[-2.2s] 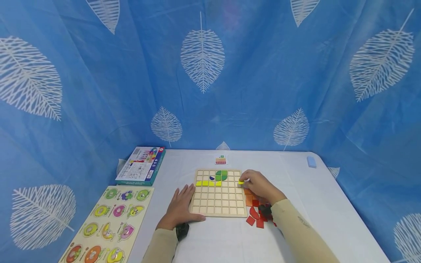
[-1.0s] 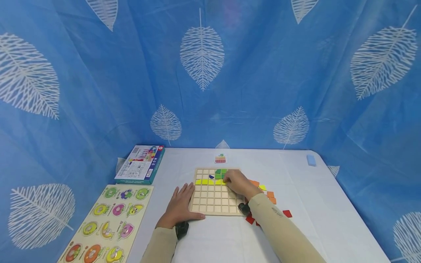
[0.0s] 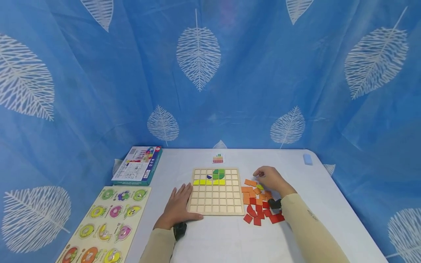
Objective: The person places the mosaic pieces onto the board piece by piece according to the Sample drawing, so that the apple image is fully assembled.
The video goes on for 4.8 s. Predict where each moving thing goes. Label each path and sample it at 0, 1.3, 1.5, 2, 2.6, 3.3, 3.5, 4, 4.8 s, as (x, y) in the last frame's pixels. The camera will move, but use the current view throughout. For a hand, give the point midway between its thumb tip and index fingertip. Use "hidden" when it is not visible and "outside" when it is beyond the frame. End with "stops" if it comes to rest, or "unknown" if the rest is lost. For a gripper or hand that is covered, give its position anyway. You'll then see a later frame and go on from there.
yellow rounded mosaic tile: (260, 187) (258, 185) (259, 184) (258, 184) (258, 184) (253, 182) (246, 181) (232, 178) (228, 182)
right hand: (257, 179) (259, 187) (259, 187) (257, 186) (260, 184) (255, 182) (248, 180) (234, 177) (230, 182)

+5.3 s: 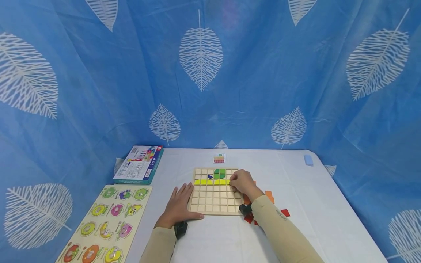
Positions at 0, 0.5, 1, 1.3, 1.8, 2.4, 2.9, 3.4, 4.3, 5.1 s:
orange square mosaic tile: (253, 183) (253, 183) (253, 183) (253, 183) (253, 183) (252, 183) (251, 181) (237, 177) (210, 188) (198, 188)
right hand: (231, 184) (231, 183) (233, 183) (238, 179) (255, 183) (254, 185) (252, 182) (237, 179) (210, 189) (199, 189)

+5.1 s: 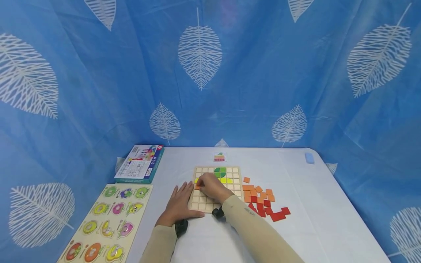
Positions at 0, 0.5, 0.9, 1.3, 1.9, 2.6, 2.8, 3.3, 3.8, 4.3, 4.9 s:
orange square mosaic tile: (247, 180) (247, 180) (247, 180) (247, 180) (247, 180) (247, 180) (247, 180) (246, 179) (239, 177) (225, 179) (208, 186)
right hand: (199, 188) (198, 189) (199, 188) (210, 184) (243, 178) (252, 181) (249, 182) (247, 181) (240, 179) (224, 180) (209, 187)

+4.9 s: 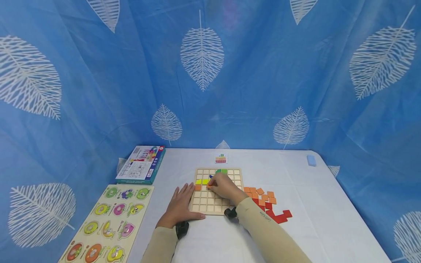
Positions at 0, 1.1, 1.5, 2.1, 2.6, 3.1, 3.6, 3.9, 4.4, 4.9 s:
orange square mosaic tile: (247, 189) (247, 189) (247, 189) (247, 189) (246, 189) (247, 188) (240, 187) (228, 188) (213, 189) (211, 188)
right hand: (210, 188) (206, 190) (215, 185) (246, 188) (246, 191) (247, 190) (240, 189) (228, 189) (214, 191) (212, 190)

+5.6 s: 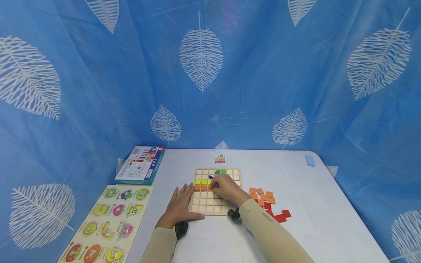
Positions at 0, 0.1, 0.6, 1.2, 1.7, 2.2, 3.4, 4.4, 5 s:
orange square mosaic tile: (252, 191) (252, 191) (252, 191) (252, 191) (251, 190) (240, 187) (216, 188) stops
right hand: (213, 190) (216, 189) (241, 187) (253, 192) (252, 192) (240, 188) (218, 191) (239, 181) (258, 191)

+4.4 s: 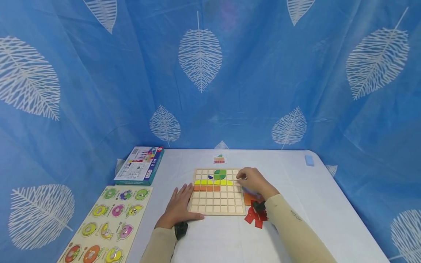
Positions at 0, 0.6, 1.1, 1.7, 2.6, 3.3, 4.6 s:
orange square mosaic tile: hidden hidden (259, 191) (255, 191) (227, 189) (223, 188) (223, 188)
right hand: (239, 181) (257, 191) (258, 195) (256, 193) (229, 191) (224, 191) (267, 195)

